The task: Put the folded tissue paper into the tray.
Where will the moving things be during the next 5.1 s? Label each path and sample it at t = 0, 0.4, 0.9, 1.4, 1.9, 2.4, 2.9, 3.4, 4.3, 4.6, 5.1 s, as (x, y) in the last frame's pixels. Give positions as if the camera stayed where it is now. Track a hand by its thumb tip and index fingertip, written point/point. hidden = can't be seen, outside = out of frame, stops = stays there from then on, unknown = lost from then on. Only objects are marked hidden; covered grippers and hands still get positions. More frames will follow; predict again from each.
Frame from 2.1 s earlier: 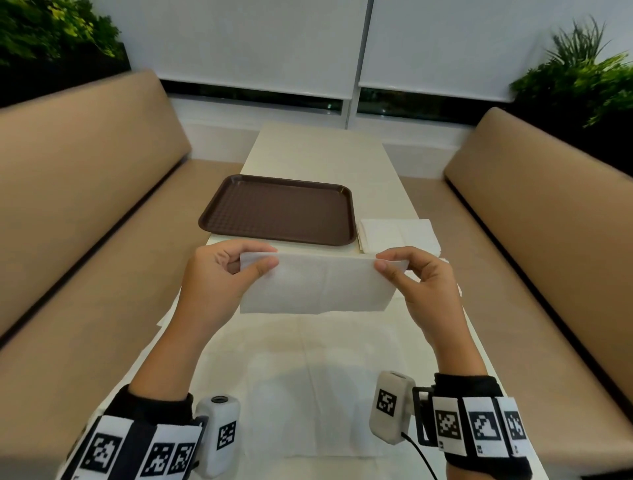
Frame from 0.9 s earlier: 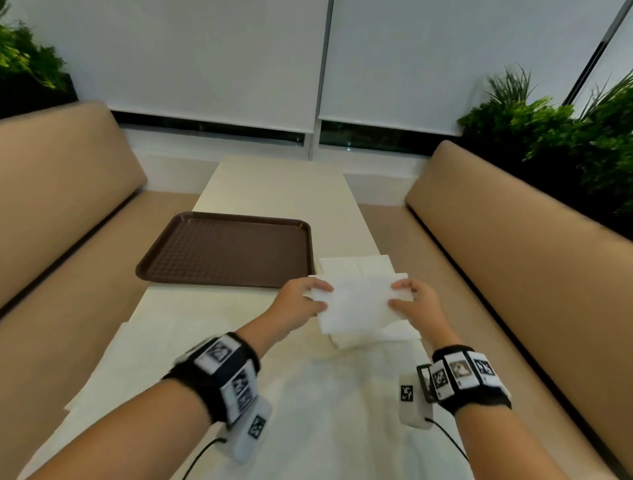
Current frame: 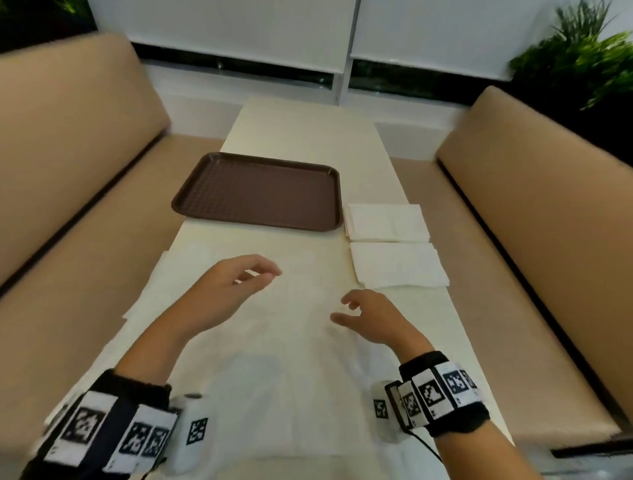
white tissue paper: hidden (343, 363) (313, 332) (277, 294) (281, 324) (307, 319) (374, 252) (395, 263) (380, 276) stops
left hand: (272, 272)/(283, 275) (124, 424)/(141, 401) (153, 386)/(161, 359) (227, 257)/(273, 252) (273, 276)/(302, 265) (301, 288)/(316, 290) (339, 254)/(339, 232) (358, 269)/(362, 265) (94, 417)/(114, 404) (68, 441)/(74, 424) (26, 441)/(42, 421)
right hand: (330, 314)/(343, 300) (303, 352)/(335, 322) (299, 300)/(312, 249) (293, 274)/(306, 233) (308, 244)/(327, 177) (349, 258)/(360, 224) (416, 258)/(408, 236) (434, 274)/(428, 272) (251, 361)/(262, 311) (234, 368)/(219, 304) (222, 348)/(220, 319)

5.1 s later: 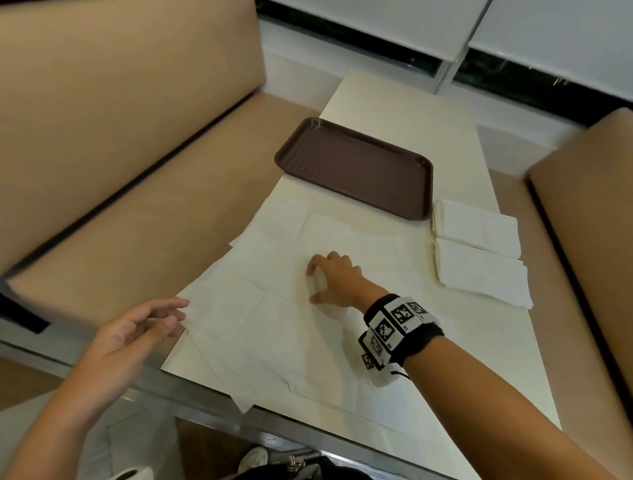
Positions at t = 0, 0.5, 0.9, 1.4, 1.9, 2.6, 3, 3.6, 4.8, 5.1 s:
white tissue paper: (282, 307) (340, 233) (443, 234) (483, 236) (477, 247) (498, 263) (489, 270) (513, 279) stops
white tissue paper: hidden hidden hidden hidden hidden hidden hidden hidden (327, 289) (430, 217)
left hand: (174, 320)/(195, 308) (289, 252)/(256, 169) (377, 209)/(350, 147) (405, 199)/(412, 183) (406, 197)/(409, 191) (443, 253)/(457, 244) (446, 263)/(448, 258) (343, 275)/(359, 274) (253, 282)/(224, 223) (369, 260)/(361, 214)
right hand: (309, 298)/(310, 273) (378, 190)/(386, 149) (488, 228)/(525, 180) (511, 234)/(526, 214) (526, 243)/(528, 244) (522, 276)/(528, 268) (527, 289)/(511, 278) (387, 293)/(385, 276) (359, 248)/(360, 247) (477, 190)/(491, 188)

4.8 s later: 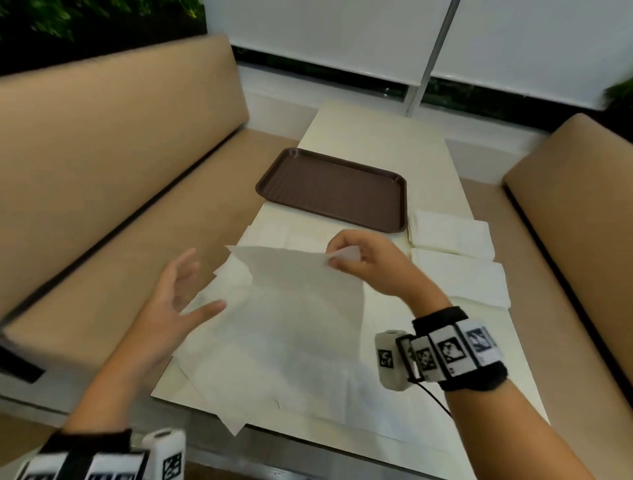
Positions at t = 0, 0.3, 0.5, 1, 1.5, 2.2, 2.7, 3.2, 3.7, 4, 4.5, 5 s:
white tissue paper: (302, 302) (394, 224) (434, 209) (518, 201) (482, 244) (435, 291) (470, 266) (470, 272) stops
white tissue paper: (226, 356) (226, 356) (226, 356) (226, 356) (226, 356) (226, 356) (226, 356) (226, 356) (226, 356) (226, 356) (219, 322) (234, 294)
left hand: (231, 301)/(201, 249) (332, 269)/(328, 230) (355, 227)/(361, 219) (433, 243)/(451, 228) (446, 260)/(446, 261) (378, 275)/(392, 273) (423, 260)/(434, 260) (458, 277)/(459, 263) (261, 338)/(274, 327) (157, 352)/(171, 343) (131, 349)/(145, 329) (232, 279)/(205, 213)
right hand: (328, 261)/(328, 260) (414, 199)/(423, 196) (468, 193)/(474, 190) (508, 195)/(520, 199) (544, 204)/(494, 193) (473, 289)/(463, 284) (507, 282)/(494, 271) (491, 267)/(494, 246) (294, 270)/(295, 261) (231, 291)/(258, 265) (238, 267)/(249, 273) (257, 250)/(255, 248)

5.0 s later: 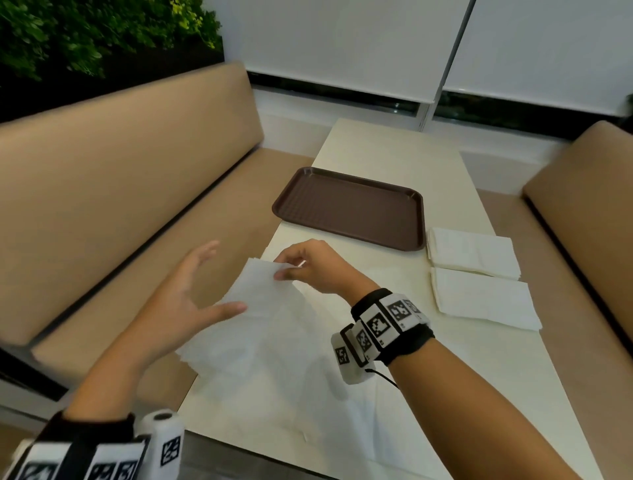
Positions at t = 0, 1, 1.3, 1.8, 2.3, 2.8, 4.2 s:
white tissue paper: (257, 327) (381, 317) (387, 280) (415, 256) (488, 285) (481, 295) (484, 297)
left hand: (254, 309)/(227, 242) (320, 291)/(319, 276) (403, 255)/(406, 208) (402, 219)/(403, 203) (428, 275)/(451, 281) (463, 296)/(456, 285) (211, 377)/(226, 354)
right hand: (277, 275)/(274, 273) (402, 287)/(400, 288) (402, 251)/(407, 229) (434, 290)/(441, 269) (526, 290)/(541, 285) (531, 308)/(516, 299) (347, 313)/(367, 280)

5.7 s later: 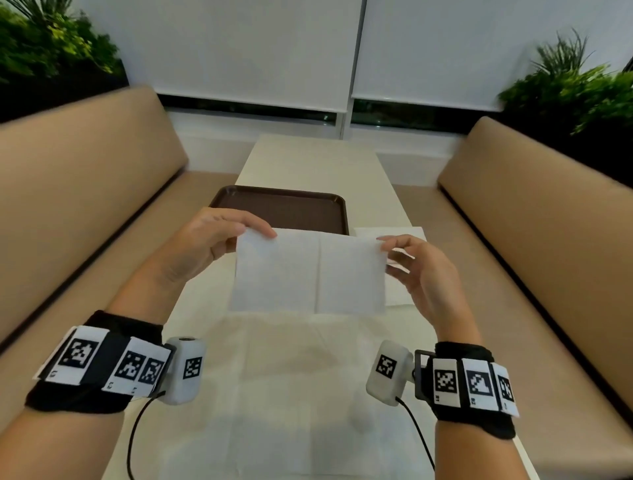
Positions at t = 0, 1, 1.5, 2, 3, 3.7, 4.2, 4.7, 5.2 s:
white tissue paper: (310, 272) (368, 283) (402, 281) (416, 278) (416, 278) (416, 278) (416, 278) (416, 278) hidden
white tissue paper: hidden hidden hidden hidden (272, 315) (299, 278) (297, 309) (297, 318) (384, 281)
left hand: (252, 235)/(277, 239) (344, 249)/(356, 251) (369, 278)/(372, 272) (303, 277)/(313, 274) (212, 329)/(184, 273) (258, 304)/(270, 275) (226, 264)/(248, 279) (295, 273)/(316, 274) (346, 266)/(356, 259)
right hand: (404, 248)/(384, 251) (397, 299)/(395, 293) (437, 276)/(428, 272) (359, 297)/(352, 287) (296, 284)/(280, 268) (350, 291)/(348, 278) (375, 283)/(362, 291) (326, 286)/(323, 308) (414, 279)/(412, 268)

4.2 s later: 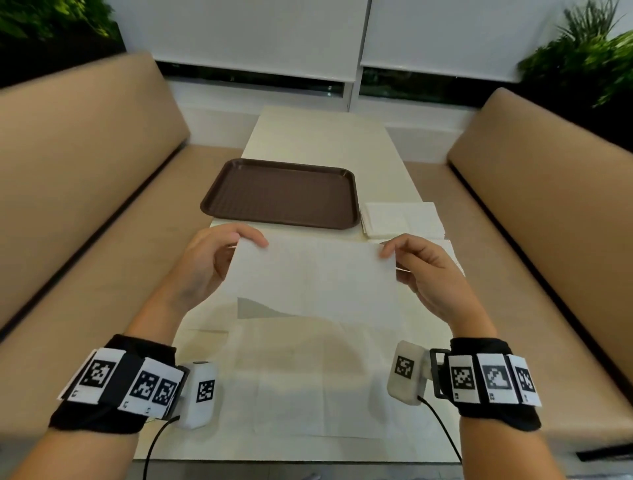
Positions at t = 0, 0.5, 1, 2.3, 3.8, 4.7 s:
white tissue paper: (316, 279) (317, 288) (399, 254) (411, 257) stops
white tissue paper: hidden hidden hidden (298, 302) (284, 295) (267, 298)
left hand: (244, 234)/(266, 248) (314, 243)/(337, 244) (360, 239)/(371, 232) (178, 351)/(184, 334) (230, 299)/(243, 294) (263, 268)/(281, 268)
right hand: (394, 255)/(381, 262) (345, 257)/(342, 279) (428, 253)/(427, 242) (300, 326)/(318, 292) (317, 305)/(321, 301) (314, 267)/(320, 242)

